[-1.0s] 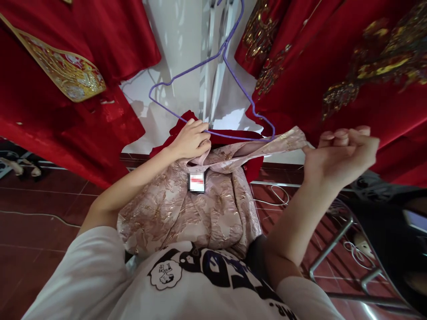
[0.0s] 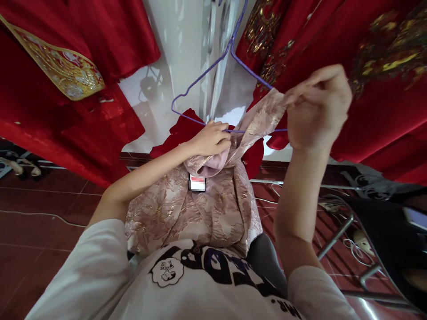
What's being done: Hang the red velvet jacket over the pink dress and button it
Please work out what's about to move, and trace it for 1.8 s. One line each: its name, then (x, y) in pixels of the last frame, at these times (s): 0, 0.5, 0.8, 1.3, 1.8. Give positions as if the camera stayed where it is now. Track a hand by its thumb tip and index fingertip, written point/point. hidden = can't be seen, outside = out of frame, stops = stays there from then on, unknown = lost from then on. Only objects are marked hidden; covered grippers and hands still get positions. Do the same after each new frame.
left hand: (225, 139)/(221, 146) (232, 135)/(228, 144) (212, 132)/(211, 133) (151, 109)/(145, 101) (183, 90)/(186, 85)
right hand: (305, 89)/(308, 92) (273, 102)/(273, 92) (272, 94)/(266, 96) (270, 94)/(266, 95) (264, 97)/(260, 99)

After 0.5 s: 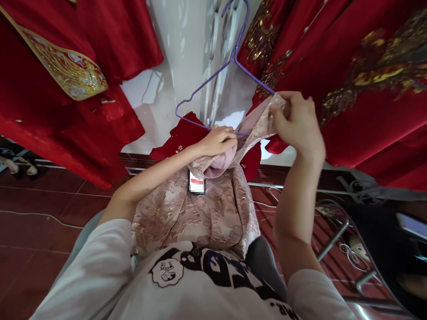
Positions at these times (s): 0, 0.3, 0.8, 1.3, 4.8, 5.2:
red velvet jacket: (185, 135) (185, 135) (185, 135) (185, 135) (197, 118) (200, 113)
purple wire hanger: (232, 87) (230, 82) (230, 80) (229, 81) (230, 79) (230, 77)
left hand: (232, 138)/(228, 147) (212, 134)/(212, 135) (152, 110)/(148, 102) (186, 93)/(188, 88) (202, 96)/(196, 99) (202, 94)/(194, 97)
right hand: (272, 107)/(273, 97) (272, 99)/(266, 100) (270, 99)/(265, 100) (264, 102)/(260, 104) unknown

